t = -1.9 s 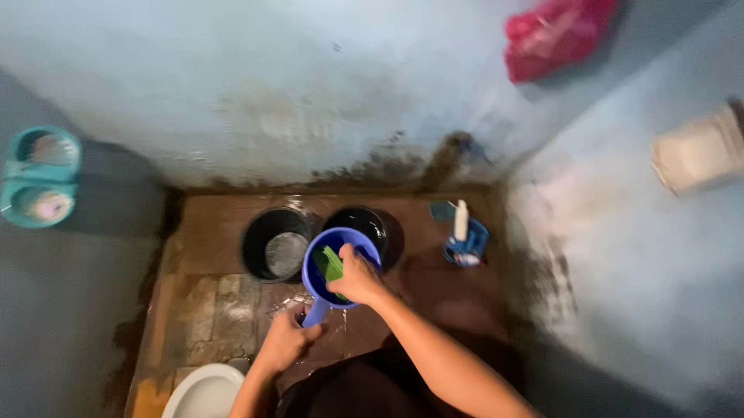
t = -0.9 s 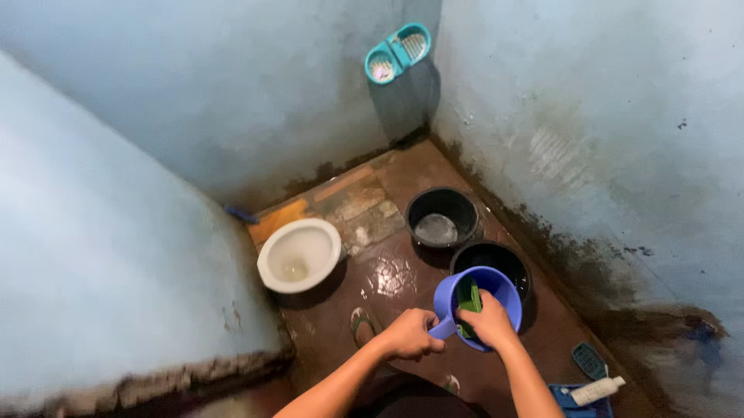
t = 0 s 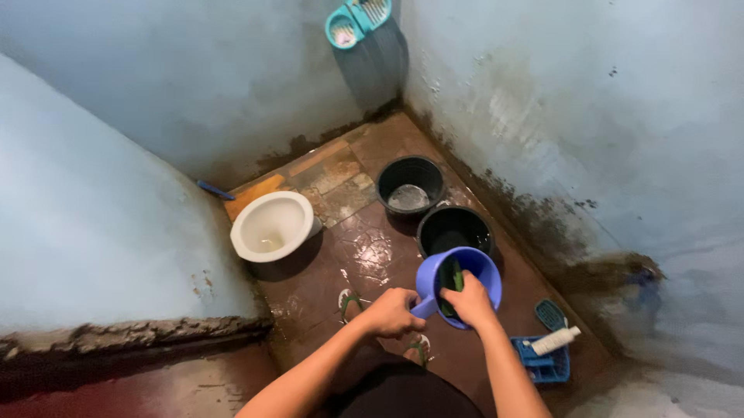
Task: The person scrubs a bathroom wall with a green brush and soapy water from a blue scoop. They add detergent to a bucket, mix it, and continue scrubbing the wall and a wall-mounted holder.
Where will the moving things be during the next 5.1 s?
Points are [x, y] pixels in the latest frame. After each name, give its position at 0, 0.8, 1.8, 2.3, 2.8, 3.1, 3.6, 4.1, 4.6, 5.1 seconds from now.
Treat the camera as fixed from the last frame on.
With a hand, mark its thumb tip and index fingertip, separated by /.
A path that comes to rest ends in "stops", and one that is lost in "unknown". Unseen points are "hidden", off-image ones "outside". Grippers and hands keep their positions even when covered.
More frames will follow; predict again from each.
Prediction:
blue plastic water scoop: [460, 287] [466, 281] [424, 242] [478, 279] [435, 279] [419, 266] [434, 255] [391, 213] [384, 207] [414, 227]
green scrub brush: [450, 282] [454, 282] [416, 252] [465, 285] [464, 288] [461, 294] [456, 300] [435, 253] [417, 234] [446, 260]
left hand: [423, 326]/[417, 319] [429, 303]/[425, 294] [385, 247]/[382, 248] [442, 289]/[439, 289] [418, 299]/[416, 297] [411, 286]/[410, 278] [418, 269]/[414, 270] [382, 232]/[373, 231] [375, 233]/[370, 228] [402, 248]/[398, 240]
right hand: [442, 290]/[455, 278] [443, 285]/[456, 276] [412, 252]/[425, 252] [459, 286]/[475, 281] [467, 290]/[470, 289] [462, 297]/[466, 296] [459, 304]/[462, 302] [437, 255]/[441, 254] [420, 235]/[422, 233] [448, 262]/[451, 261]

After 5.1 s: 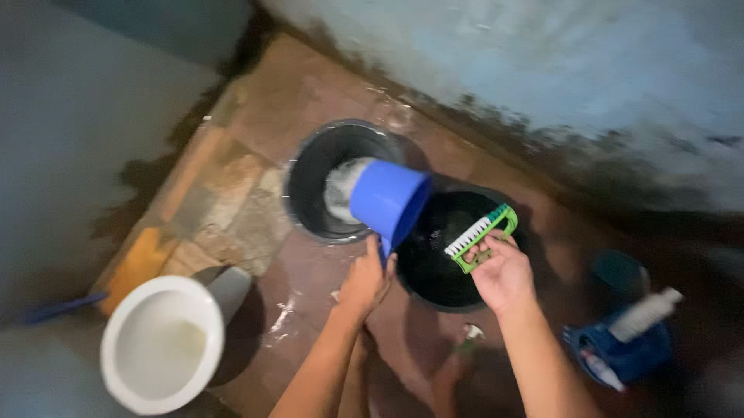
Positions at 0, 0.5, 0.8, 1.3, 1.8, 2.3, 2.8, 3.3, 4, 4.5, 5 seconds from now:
blue plastic water scoop: [391, 201] [433, 193] [455, 205] [373, 233] [294, 219] [369, 212] [389, 178] [393, 198] [197, 166] [234, 149] [265, 177]
green scrub brush: [482, 237] [509, 234] [508, 233] [462, 241] [426, 243] [442, 238] [468, 216] [451, 223] [351, 162] [352, 140] [364, 178]
left hand: [390, 258]/[376, 241] [431, 226]/[427, 226] [445, 243]/[444, 240] [371, 291]/[364, 277] [312, 290]/[299, 278] [351, 267]/[351, 252] [392, 212]/[387, 210] [385, 240]/[377, 237] [198, 249]/[196, 234] [229, 232]/[224, 219] [259, 237]/[254, 246]
right hand: [488, 239]/[493, 234] [515, 231]/[519, 226] [515, 232]/[519, 228] [465, 252]/[468, 248] [422, 263]/[425, 260] [442, 244]/[445, 240] [459, 215]/[461, 212] [439, 226]/[441, 223] [300, 167]/[291, 166] [312, 177]/[308, 170] [322, 192]/[321, 183]

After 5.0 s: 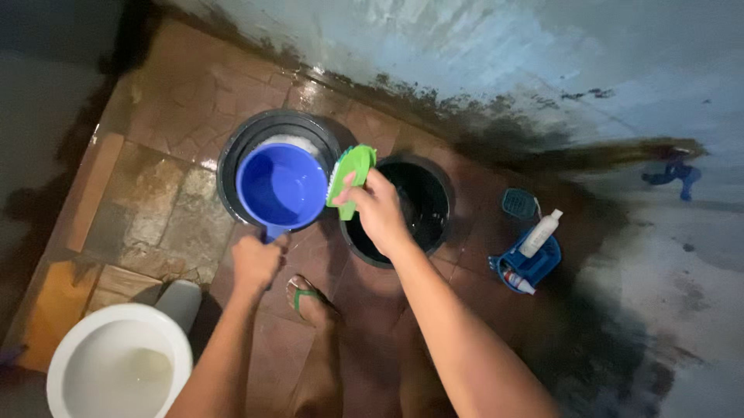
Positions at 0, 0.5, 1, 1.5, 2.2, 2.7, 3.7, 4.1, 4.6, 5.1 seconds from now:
blue plastic water scoop: [281, 188] [263, 254] [259, 254] [352, 242] [430, 181] stops
green scrub brush: [351, 179] [302, 169] [269, 190] [269, 190] [269, 190] hidden hidden hidden hidden hidden
left hand: [283, 239]/[276, 248] [266, 291]/[258, 300] [253, 296]/[252, 304] [333, 282]/[330, 300] [443, 266]/[448, 258] [544, 267]/[553, 264] [384, 243]/[439, 151] unknown
right hand: [346, 191]/[343, 186] [282, 185]/[285, 186] [296, 211]/[293, 210] [353, 276]/[348, 280] [549, 297]/[518, 276] [667, 365]/[624, 334] outside unknown

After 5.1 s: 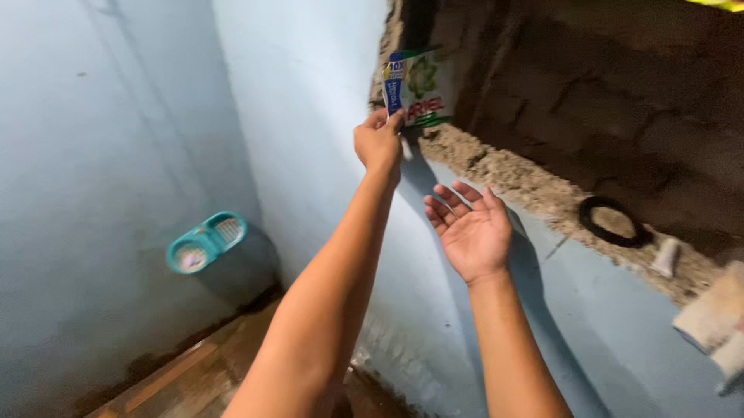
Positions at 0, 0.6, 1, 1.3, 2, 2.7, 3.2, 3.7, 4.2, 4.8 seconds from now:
Ariel detergent sachet: [418, 88] [324, 231] [295, 302] [299, 331] [281, 346] [284, 345] [266, 355] [270, 367] [272, 369] [267, 358]
left hand: [399, 113]/[392, 114] [295, 261]/[293, 264] [277, 333]/[283, 336] [286, 358]/[290, 356] [283, 370]/[286, 365] [281, 373]/[284, 370] [259, 406]/[265, 400] outside stops
right hand: [486, 190]/[455, 187] [310, 261]/[302, 260] [283, 323]/[283, 331] [285, 348]/[295, 360] [265, 363]/[278, 366] [268, 361]/[280, 367] [258, 369]/[265, 371] [264, 375]/[265, 372] [266, 377]/[268, 374] [261, 370]/[263, 369]

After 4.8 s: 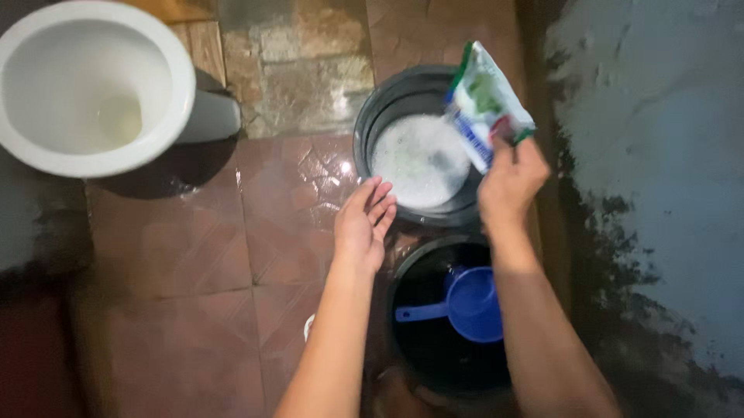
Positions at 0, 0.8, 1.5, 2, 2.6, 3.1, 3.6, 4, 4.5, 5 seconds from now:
Ariel detergent sachet: [486, 104] [687, 210] hidden hidden hidden hidden hidden hidden hidden hidden
left hand: [371, 183]/[380, 181] [590, 258]/[568, 228] unknown
right hand: [502, 134]/[501, 133] [686, 247]/[661, 207] unknown

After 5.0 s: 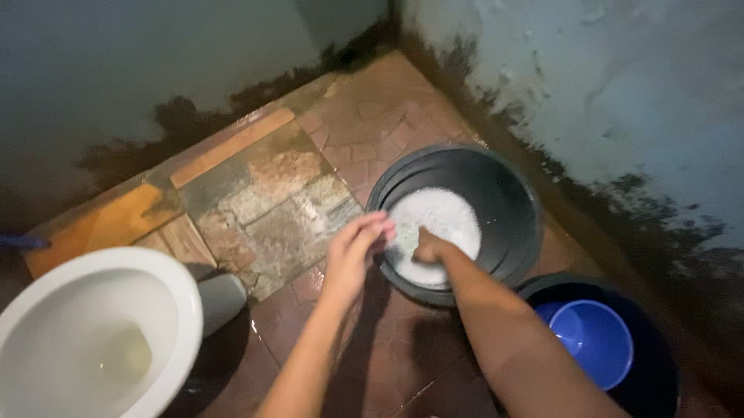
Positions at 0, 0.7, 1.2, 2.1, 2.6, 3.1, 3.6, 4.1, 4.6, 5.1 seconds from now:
green scrub brush: [408, 239] [451, 220] [428, 253] [419, 244] [422, 259] [403, 264] [416, 246] [404, 235] [399, 236] [409, 233]
left hand: [368, 229]/[380, 219] [398, 213]/[404, 210] [382, 218]/[381, 211] [377, 223]/[378, 216] [381, 228]/[382, 226] [377, 228]/[371, 213] [365, 243]/[357, 210] [367, 238]/[355, 215] [372, 236]/[353, 197] [411, 231]/[392, 176]
right hand: [410, 254]/[420, 229] [468, 197]/[442, 205] [432, 219]/[434, 212] [423, 238]/[422, 233] [409, 237]/[413, 236] [397, 267]/[408, 265] [428, 248]/[423, 240] [421, 239]/[417, 232] [420, 248]/[418, 231] [421, 243]/[422, 228]

